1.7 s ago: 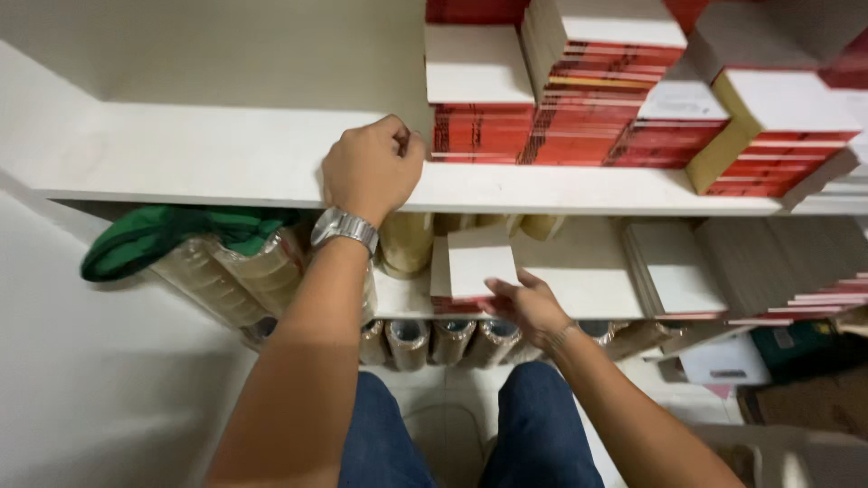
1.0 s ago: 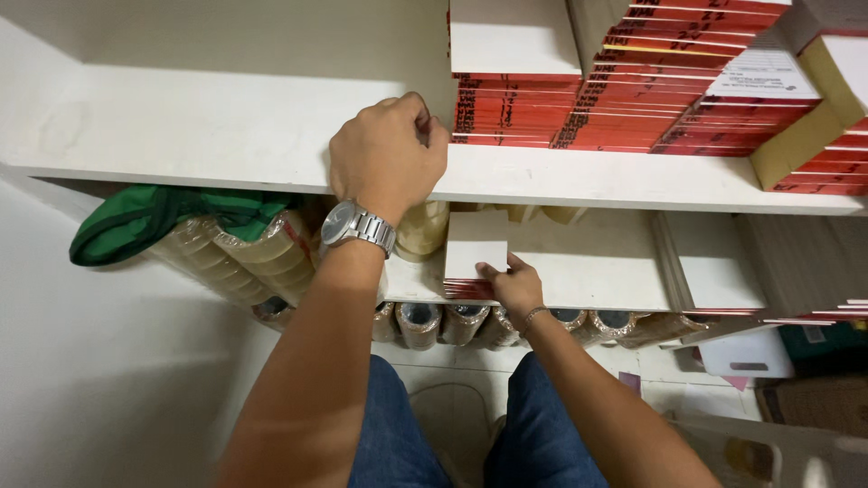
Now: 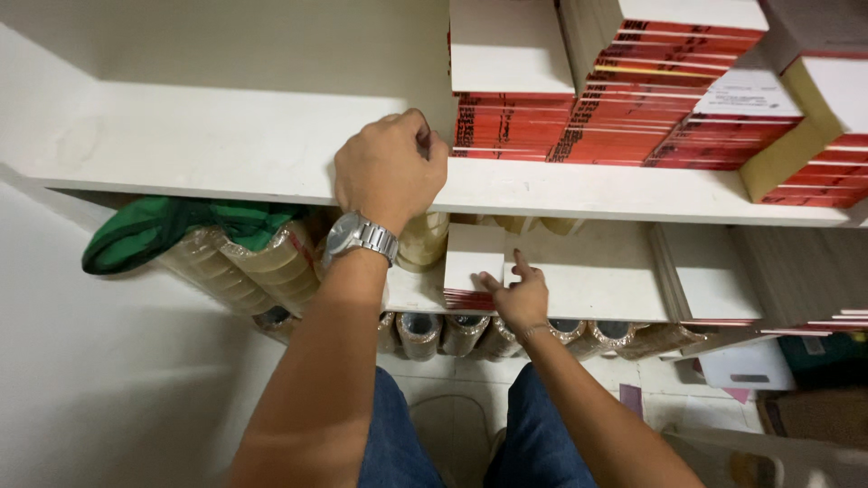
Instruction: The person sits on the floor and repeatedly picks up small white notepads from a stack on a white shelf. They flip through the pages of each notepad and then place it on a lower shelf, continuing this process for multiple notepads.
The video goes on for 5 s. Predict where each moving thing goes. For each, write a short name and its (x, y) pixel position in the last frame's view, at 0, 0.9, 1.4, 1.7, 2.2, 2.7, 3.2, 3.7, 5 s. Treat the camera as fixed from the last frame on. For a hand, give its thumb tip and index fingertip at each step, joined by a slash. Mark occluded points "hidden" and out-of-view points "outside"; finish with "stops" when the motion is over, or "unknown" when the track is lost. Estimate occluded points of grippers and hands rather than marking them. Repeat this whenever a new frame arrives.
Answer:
white notepad with red spine: (509, 46) (513, 39) (477, 92) (407, 116) (388, 135) (398, 160) (398, 160) (398, 160) hidden
white notepad with red spine: hidden hidden (517, 45) (517, 45) (517, 45) (517, 45) (510, 40) (462, 72) (366, 159)
left hand: (431, 139)/(424, 152) (463, 57)/(453, 90) (444, 90)/(438, 94) (378, 121)/(366, 110) (367, 137)/(334, 114) (496, 90)/(453, 73) (486, 80)/(457, 53) (400, 58)/(400, 60) (403, 211)/(325, 144)
right hand: (481, 277)/(515, 257) (589, 159)/(586, 163) (573, 169)/(569, 164) (567, 157)/(564, 157) (550, 161)/(545, 155) (552, 159)/(549, 156) (552, 160)/(549, 156) stops

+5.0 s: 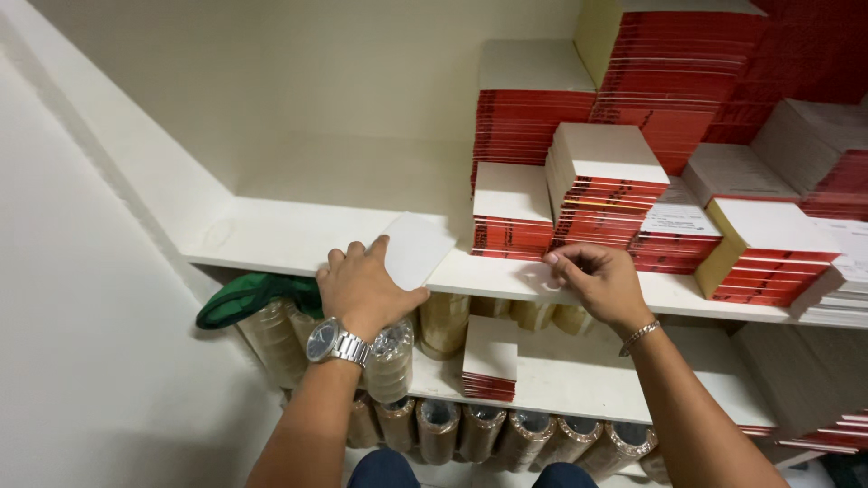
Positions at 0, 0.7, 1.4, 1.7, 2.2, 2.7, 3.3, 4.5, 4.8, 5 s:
white notepad with red spine: (411, 252) (425, 254) (485, 250) (491, 244) (516, 346) (512, 348) (491, 347) (498, 343) stops
left hand: (433, 288)/(383, 242) (407, 311)/(361, 218) (442, 253)/(444, 233) (451, 258)/(451, 247) (458, 288)/(469, 274) (458, 245)/(453, 246) (454, 243)/(451, 245) (454, 237)/(456, 238) (481, 213)/(483, 208) (537, 198)/(544, 186)
right hand: (548, 259)/(545, 257) (452, 277)/(452, 273) (503, 267)/(523, 245) (510, 261)/(528, 236) (527, 361)/(527, 355) (520, 352)/(532, 350) (503, 352)/(517, 342) (599, 237)/(607, 216) (623, 195)/(625, 147) (624, 186)/(626, 161)

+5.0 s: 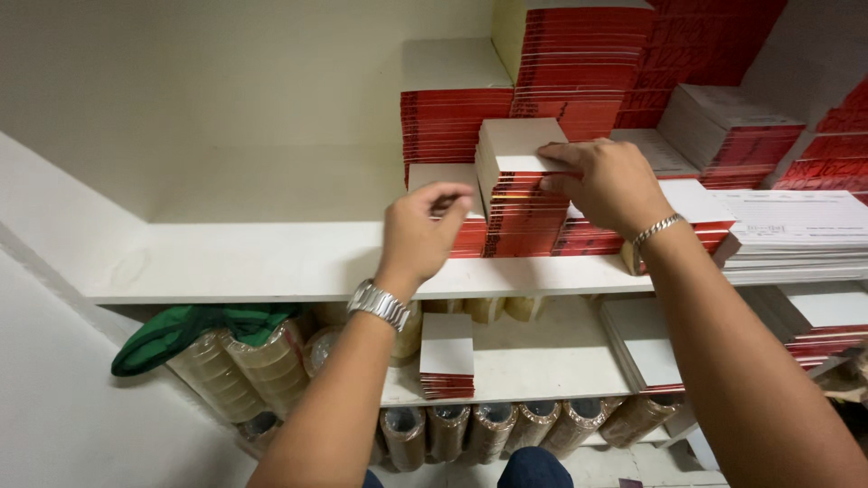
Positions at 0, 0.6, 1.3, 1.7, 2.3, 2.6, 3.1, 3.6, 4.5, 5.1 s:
white notepad with red spine: (529, 145) (525, 147) (460, 183) (426, 203) (450, 219) hidden hidden hidden hidden hidden
white notepad with red spine: hidden hidden (527, 150) (527, 152) (482, 177) (436, 200) (456, 222) (457, 252) (478, 360) (457, 338)
left hand: (464, 199)/(469, 187) (482, 166)/(487, 171) (453, 194)/(445, 177) (411, 211)/(404, 201) (424, 195)/(432, 195) (434, 191)/(426, 193) (437, 236)/(410, 214) (438, 266)/(430, 239) (388, 244)/(397, 226) (404, 251)/(405, 242)
right hand: (545, 180)/(545, 155) (549, 156)/(544, 151) (511, 208)/(508, 171) (538, 185)/(536, 162) (517, 189)/(512, 188) (479, 220)/(479, 206) (494, 239)/(500, 224) (494, 254)/(501, 225) (517, 347)/(507, 328) (474, 341)/(476, 346)

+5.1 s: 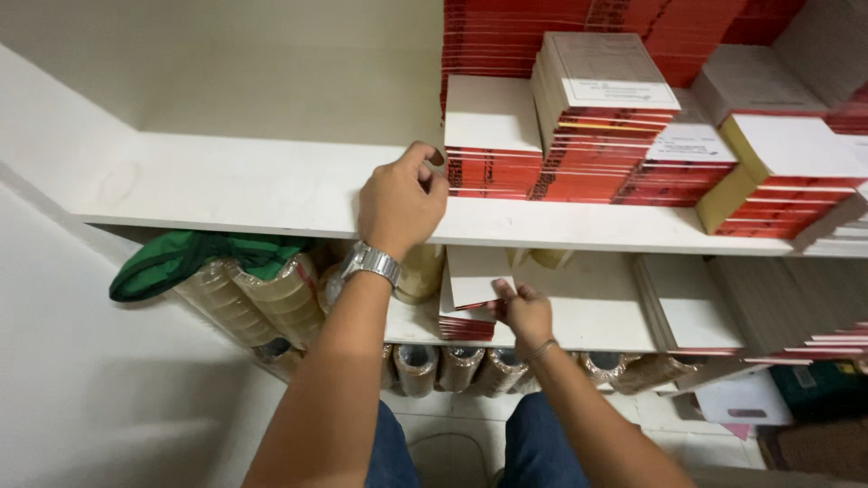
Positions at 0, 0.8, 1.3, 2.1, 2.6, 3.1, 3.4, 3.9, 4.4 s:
printed notepad with red spine: (610, 70) (610, 70) (610, 70) (610, 70) (610, 70) (611, 62) (603, 67) (544, 93) (475, 114)
left hand: (436, 178)/(437, 166) (438, 178)/(437, 165) (440, 179)/(436, 161) (427, 176)/(422, 129) (557, 120)/(558, 76) (565, 75)/(547, 68) (560, 64)/(536, 86) (542, 74)/(511, 73) (465, 106)/(435, 78)
right hand: (499, 282)/(499, 286) (482, 301)/(501, 295) (484, 299)/(504, 290) (643, 148)/(708, 71) (643, 176)/(672, 89) (651, 177)/(661, 95) (648, 175)/(663, 93) (652, 174)/(668, 91) (628, 112)/(630, 77)

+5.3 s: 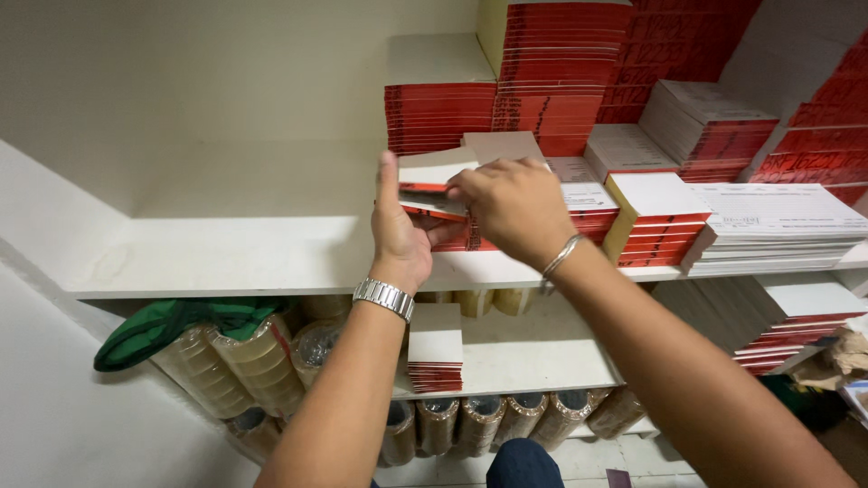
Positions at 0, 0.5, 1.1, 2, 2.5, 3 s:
white notepad with red spine: (435, 169) (419, 166) (457, 219) (443, 248) (446, 246) (441, 258)
left hand: (396, 156)/(418, 171) (400, 196)/(381, 180) (438, 238)/(412, 208) (417, 257)/(397, 208) (421, 264)/(407, 224) (423, 271)/(427, 237)
right hand: (456, 189)/(466, 190) (449, 205)/(447, 219) (494, 210)/(490, 189) (471, 240)/(459, 206) (474, 239)/(465, 210) (477, 257)/(478, 242)

